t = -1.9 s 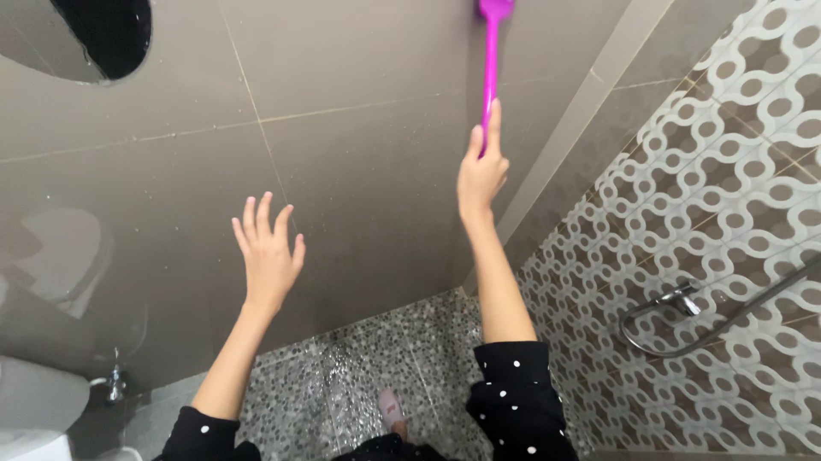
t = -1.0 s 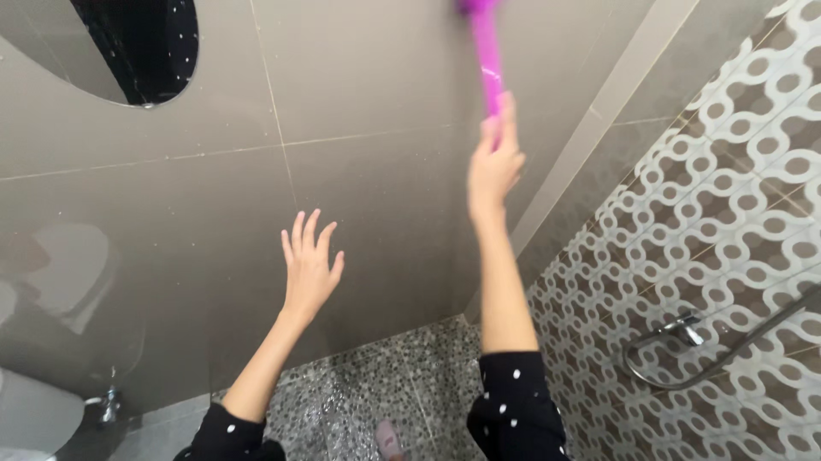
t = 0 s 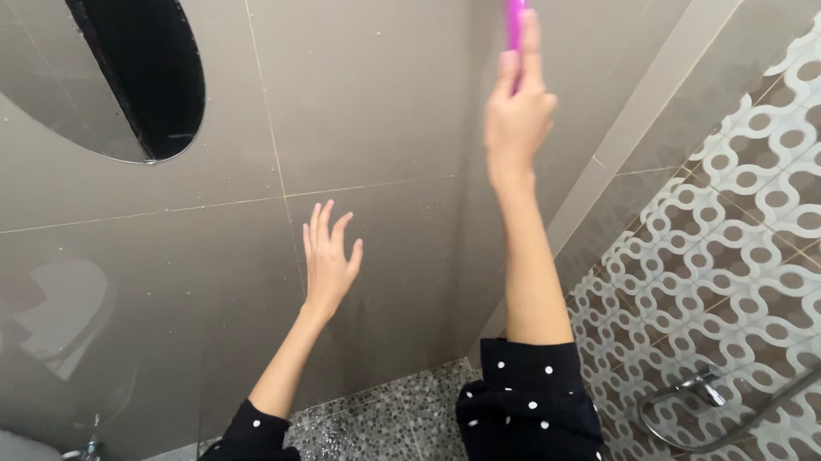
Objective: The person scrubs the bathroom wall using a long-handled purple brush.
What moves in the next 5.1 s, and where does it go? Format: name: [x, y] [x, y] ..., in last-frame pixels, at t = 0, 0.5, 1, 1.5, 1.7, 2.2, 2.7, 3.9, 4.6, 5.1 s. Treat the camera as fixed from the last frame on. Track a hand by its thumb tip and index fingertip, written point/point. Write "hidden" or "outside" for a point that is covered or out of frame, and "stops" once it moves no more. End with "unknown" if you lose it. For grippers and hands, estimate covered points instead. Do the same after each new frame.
long-handled purple brush: [516, 23] [358, 99] [371, 112] [480, 148] [390, 227] [359, 250] [401, 254] [543, 235] [580, 211] [514, 260]
left hand: [359, 241]/[348, 214] [386, 124]/[402, 132] [375, 122]/[393, 135] [370, 240]/[371, 240] [384, 262]/[386, 262] [380, 269]/[401, 262] [422, 276]/[434, 282] [406, 258]/[404, 254] [450, 296]/[446, 293] [486, 345]/[479, 343]
right hand: [502, 60]/[525, 18] [402, 203]/[409, 161] [409, 231]/[395, 242] [475, 256]/[458, 275] [438, 305]/[436, 326] [412, 330]/[415, 348] [447, 332]/[445, 347] [556, 299]/[543, 311] [574, 270]/[565, 277] [518, 319]/[512, 328]

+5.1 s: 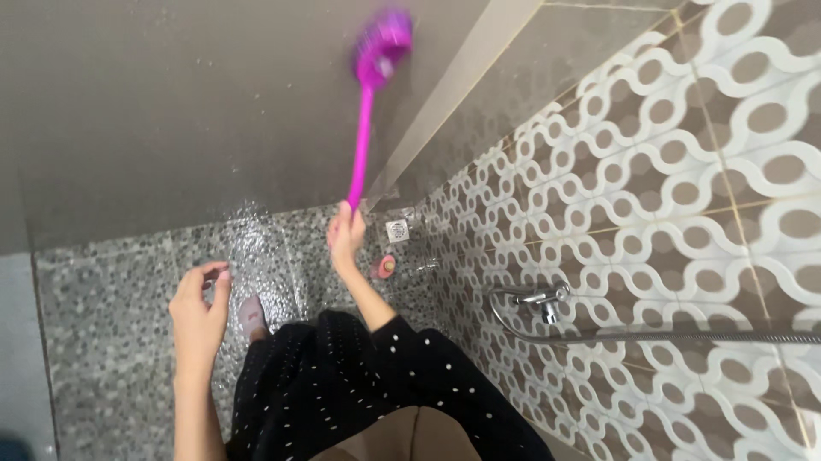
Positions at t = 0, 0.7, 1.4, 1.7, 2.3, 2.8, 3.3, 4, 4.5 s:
long-handled purple brush: [364, 122] [346, 88] [260, 184] [168, 109] [106, 188] outside outside [112, 218] [164, 205]
left hand: [224, 274]/[221, 266] [164, 290]/[162, 280] outside outside outside outside outside outside [22, 350]/[23, 340]
right hand: [346, 209]/[338, 219] [320, 181]/[309, 198] [236, 229]/[219, 252] [167, 219]/[167, 233] [110, 266]/[125, 258] [31, 274]/[72, 267] [46, 277]/[86, 273] [152, 255]/[189, 252] [218, 236]/[245, 232]

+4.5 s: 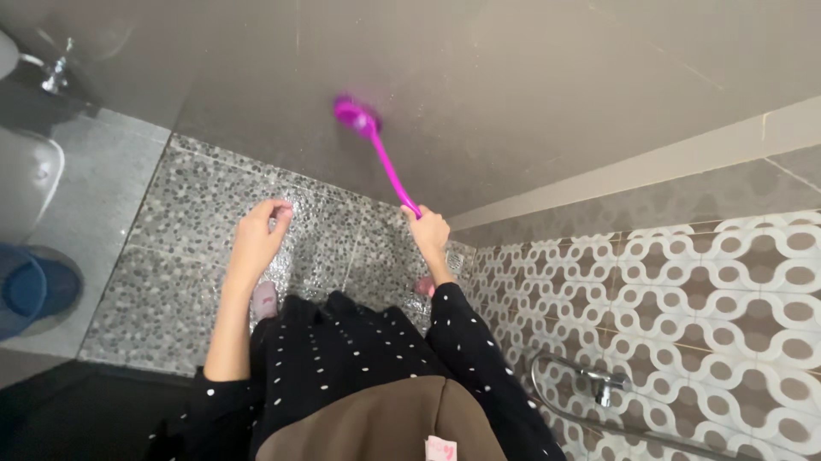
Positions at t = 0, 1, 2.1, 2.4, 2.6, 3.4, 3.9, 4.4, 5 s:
long-handled purple brush: [382, 156] [560, 94] [457, 191] [495, 166] [572, 125] [560, 130] [486, 186] [475, 203] [392, 105]
left hand: [287, 212]/[285, 205] [340, 239]/[337, 231] [372, 233]/[369, 224] [377, 230]/[374, 222] [402, 228]/[399, 219] [400, 237]/[397, 229] [384, 240]/[381, 233] [385, 253]/[383, 245] [259, 221]/[252, 215]
right hand: [408, 198]/[421, 204] [525, 187]/[519, 196] [468, 239]/[473, 250] [493, 232]/[490, 243] [524, 197]/[502, 210] [500, 181]/[469, 193] [453, 208]/[427, 222] [452, 211]/[432, 228] [323, 153]/[322, 167]

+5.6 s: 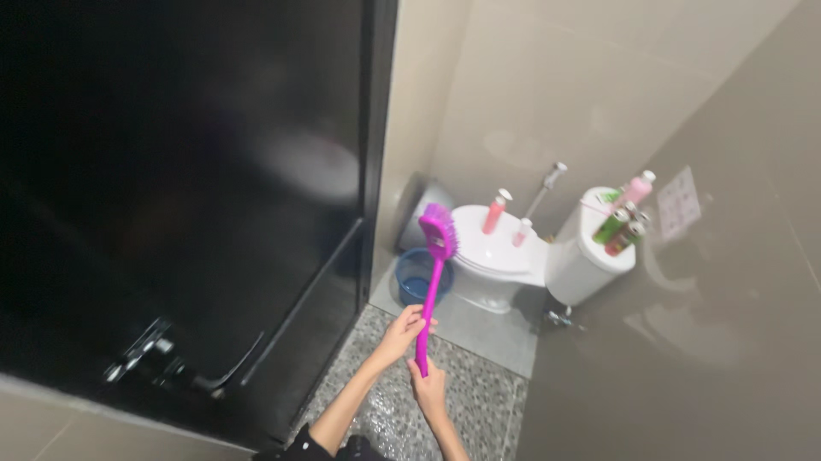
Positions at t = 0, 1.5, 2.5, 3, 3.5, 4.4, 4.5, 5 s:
long-handled purple brush: [435, 282] outside outside outside outside outside outside outside
left hand: [423, 322]/[427, 310] outside [524, 398]/[530, 400] [532, 405]/[538, 409] [508, 377]/[515, 380] [520, 430]/[526, 435] [522, 436]/[528, 440] outside
right hand: [412, 360]/[415, 368] outside outside outside outside outside outside outside

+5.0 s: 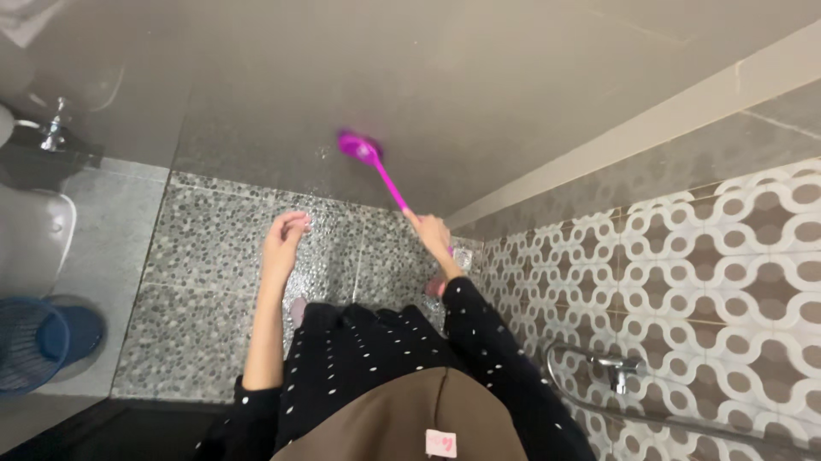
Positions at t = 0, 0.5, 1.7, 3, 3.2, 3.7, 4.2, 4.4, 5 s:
long-handled purple brush: [391, 187] [421, 168] [468, 191] [550, 160] [477, 208] [550, 169] outside outside outside
left hand: [296, 228]/[299, 218] [305, 238]/[305, 229] [371, 242]/[370, 235] [329, 207]/[330, 201] [326, 215]/[327, 209] [322, 214]/[322, 207] [292, 198]/[290, 189] [316, 181]/[317, 171] outside
right hand: [405, 208]/[415, 220] [446, 199]/[450, 221] [487, 223]/[486, 243] [509, 195]/[484, 207] [475, 224]/[451, 237] [528, 201]/[502, 210] outside/[755, 16] outside [382, 38]/[401, 24]

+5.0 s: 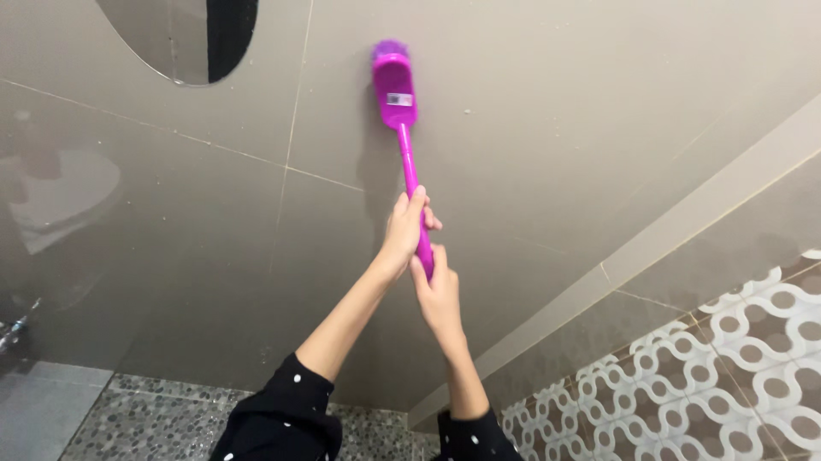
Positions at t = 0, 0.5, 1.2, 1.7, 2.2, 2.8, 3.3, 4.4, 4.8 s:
long-handled purple brush: [408, 156] outside [525, 29] [436, 91] [377, 155] [274, 237] [325, 245] [353, 317] [356, 381]
left hand: [419, 188]/[429, 200] [381, 85]/[389, 85] [352, 223]/[348, 218] [318, 269]/[314, 265] [265, 309]/[261, 304] [203, 357]/[201, 350] [181, 399]/[178, 394] outside [306, 441]/[304, 438]
right hand: [419, 252]/[427, 246] [451, 29]/outside [518, 86]/[540, 43] [448, 220]/[457, 187] [388, 217]/[400, 184] [317, 316]/[324, 292] [335, 331]/[338, 343] [353, 389]/[355, 389] [379, 412]/[384, 428]

